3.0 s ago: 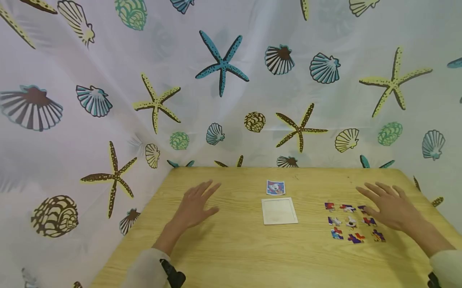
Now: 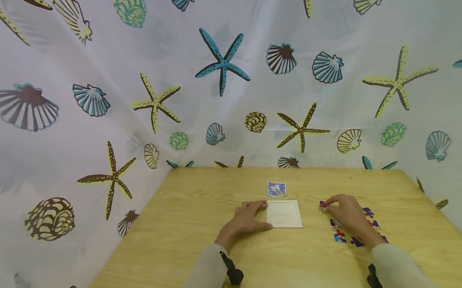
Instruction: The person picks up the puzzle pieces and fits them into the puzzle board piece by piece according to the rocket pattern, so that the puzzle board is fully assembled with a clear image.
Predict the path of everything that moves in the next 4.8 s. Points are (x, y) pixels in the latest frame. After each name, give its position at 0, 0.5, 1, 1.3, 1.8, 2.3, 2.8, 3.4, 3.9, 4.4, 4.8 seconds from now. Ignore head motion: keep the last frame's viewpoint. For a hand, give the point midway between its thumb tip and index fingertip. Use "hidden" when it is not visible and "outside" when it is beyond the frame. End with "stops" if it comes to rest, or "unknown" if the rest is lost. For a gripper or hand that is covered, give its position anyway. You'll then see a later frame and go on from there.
red and purple corner puzzle piece: (323, 205) (300, 205) (285, 212) (284, 212) (276, 209) (272, 207) stops
right hand: (303, 200) (282, 200) (270, 205) (269, 205) (262, 204) (258, 202) (258, 202) (258, 200) (262, 198) (269, 197) (274, 197)

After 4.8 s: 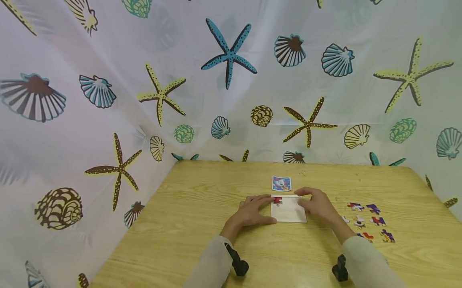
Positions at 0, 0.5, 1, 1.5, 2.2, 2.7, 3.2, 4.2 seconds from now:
red, white and purple edge puzzle piece: (355, 206) (355, 206) (355, 206) (355, 206) (355, 205) (355, 205) (348, 205) (320, 198)
right hand: (278, 192) (289, 193) (302, 193) (315, 194) (328, 198) (331, 200) (324, 199) (298, 194)

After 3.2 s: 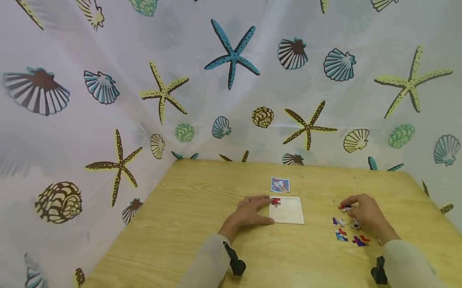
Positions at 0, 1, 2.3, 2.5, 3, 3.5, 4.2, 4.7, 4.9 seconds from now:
red, white and purple edge puzzle piece: (345, 208) (318, 200) (292, 202) (289, 202) stops
right hand: (322, 201) (297, 196) (275, 197) (272, 196) (270, 196) stops

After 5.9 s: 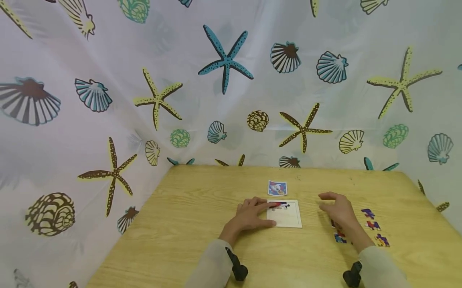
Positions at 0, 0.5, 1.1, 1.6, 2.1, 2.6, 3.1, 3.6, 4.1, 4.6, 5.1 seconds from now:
mostly purple corner puzzle piece: (368, 213) (368, 213) (368, 213) (368, 213) (368, 213) (367, 213) (365, 212) (354, 205) (337, 203) (319, 203) (306, 204)
right hand: (298, 194) (328, 197) (343, 202) (344, 207) (343, 205) (343, 205) (341, 204) (331, 199) (316, 197) (300, 197) (287, 199)

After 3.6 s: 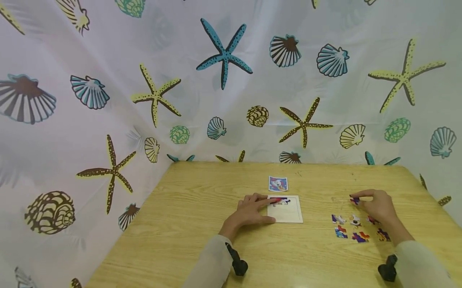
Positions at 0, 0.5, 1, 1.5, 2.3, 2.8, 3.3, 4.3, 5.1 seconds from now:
mostly purple corner puzzle piece: (355, 200) (338, 198) (320, 198) (307, 200) (296, 201) (293, 201) stops
right hand: (331, 194) (316, 192) (300, 192) (288, 194) (278, 196) (276, 196) (276, 196) (279, 193) (295, 198)

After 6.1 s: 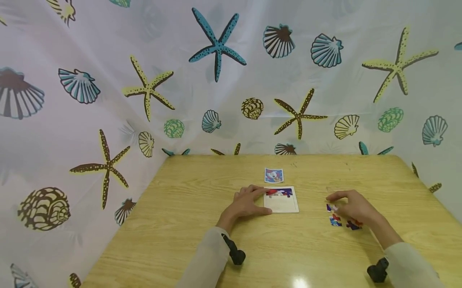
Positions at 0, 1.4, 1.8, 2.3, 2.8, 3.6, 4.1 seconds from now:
white and purple edge puzzle piece: (332, 208) (325, 203) (324, 201) (313, 199) (287, 194) (270, 198) (270, 197)
right hand: (309, 199) (304, 197) (303, 195) (295, 193) (270, 190) (255, 194) (254, 194)

